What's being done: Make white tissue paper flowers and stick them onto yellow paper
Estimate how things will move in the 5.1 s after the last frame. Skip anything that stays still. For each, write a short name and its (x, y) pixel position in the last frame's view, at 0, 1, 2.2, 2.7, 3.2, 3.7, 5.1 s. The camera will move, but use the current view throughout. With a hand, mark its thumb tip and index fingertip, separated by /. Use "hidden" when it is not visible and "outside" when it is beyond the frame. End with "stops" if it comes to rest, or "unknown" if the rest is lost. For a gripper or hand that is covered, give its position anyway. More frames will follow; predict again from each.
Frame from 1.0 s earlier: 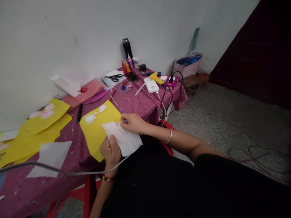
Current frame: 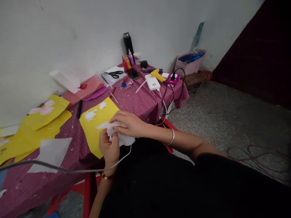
white tissue paper sheet: (116, 133) (125, 139) (116, 130) (119, 125) (113, 125) (110, 125) (106, 126)
small torn white tissue piece: hidden hidden hidden hidden (134, 134) (131, 129) (132, 131)
left hand: (115, 132)/(112, 127) (112, 132)/(117, 138) (112, 133)/(110, 132) (113, 131)/(113, 128) (105, 115)/(106, 116) (104, 115)/(105, 115) (100, 119)/(100, 119)
right hand: (116, 127)/(110, 124) (118, 121)/(115, 123) (117, 137)/(117, 128) unknown

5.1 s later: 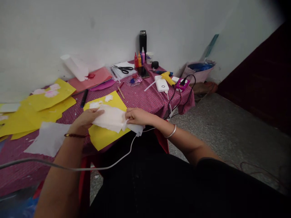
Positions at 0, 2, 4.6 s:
white tissue paper sheet: (110, 119) (107, 112) (104, 128)
small torn white tissue piece: (135, 128) (131, 127) (135, 86)
right hand: (128, 122)/(128, 122) (136, 115)/(130, 116) (134, 72)/(133, 77)

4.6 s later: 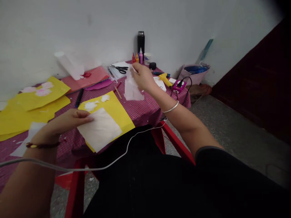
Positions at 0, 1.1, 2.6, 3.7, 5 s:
white tissue paper sheet: (100, 129) (98, 120) (111, 124) (106, 120) (114, 125)
small torn white tissue piece: (132, 87) (124, 98) stops
right hand: (132, 73)/(130, 77) (113, 115)/(116, 117) (110, 119)/(111, 120) (109, 118)/(114, 119) (108, 122)/(114, 118)

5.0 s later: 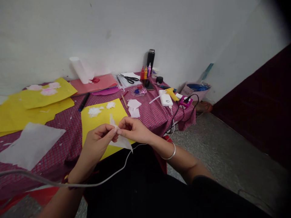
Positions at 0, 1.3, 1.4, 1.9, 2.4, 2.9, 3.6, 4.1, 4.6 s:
white tissue paper sheet: (120, 137) (117, 131) (119, 131) (121, 138) (121, 138) (122, 142) (121, 133) (117, 135) (112, 144)
left hand: (116, 128)/(116, 133) (121, 131)/(120, 138) (120, 131)/(120, 137) (119, 132)/(119, 136) (120, 131)/(120, 135) (118, 135)/(117, 142) (121, 131)/(119, 139) (117, 129)/(117, 136) (116, 127)/(113, 133)
right hand: (115, 133)/(121, 129) (123, 129)/(125, 128) (124, 127)/(125, 126) (120, 134)/(116, 130) (123, 131)/(118, 125) (122, 134)/(116, 128) (123, 124)/(123, 116) (128, 131)/(119, 130) (123, 134)/(122, 137)

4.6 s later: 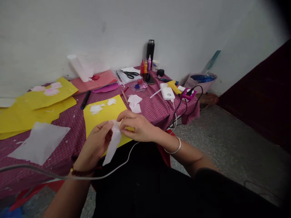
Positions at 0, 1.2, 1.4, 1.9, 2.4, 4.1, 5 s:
white tissue paper sheet: (114, 139) (116, 154) (111, 155) (117, 154) (117, 157) (120, 169) (123, 173)
left hand: (116, 123)/(114, 129) (117, 139)/(113, 140) (116, 142)/(109, 143) (116, 138)/(114, 136) (119, 146)/(116, 141) (125, 156)/(125, 156) (124, 157)/(124, 169)
right hand: (124, 129)/(123, 132) (122, 146)/(120, 143) (119, 151)/(124, 146) (120, 144)/(117, 144) (124, 146)/(125, 146) (128, 153)/(124, 156) (127, 154)/(122, 157)

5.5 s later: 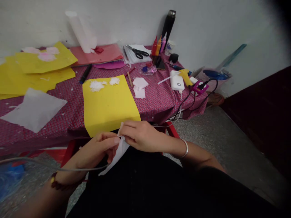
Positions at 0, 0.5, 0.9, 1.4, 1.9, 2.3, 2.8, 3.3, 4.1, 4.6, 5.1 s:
white tissue paper sheet: (118, 153) (118, 152) (120, 149) (121, 150) (124, 141) (123, 147) stops
left hand: (122, 141)/(118, 151) (122, 144)/(119, 151) (123, 144)/(118, 156) (124, 145)/(124, 155) (124, 144)/(120, 154) (122, 140)/(122, 150) (123, 145)/(121, 155) (125, 145)/(122, 156) (125, 143)/(120, 154) (125, 143)/(122, 144) (127, 143)/(125, 146)
right hand: (125, 135)/(121, 138) (128, 134)/(120, 134) (126, 150)/(125, 149) (123, 143)/(125, 148) (127, 143)/(130, 145) (125, 143)/(127, 146) (126, 144)/(125, 147) (127, 146)/(127, 145) (126, 144)/(127, 141) (127, 144)/(128, 142) (123, 144)/(127, 143)

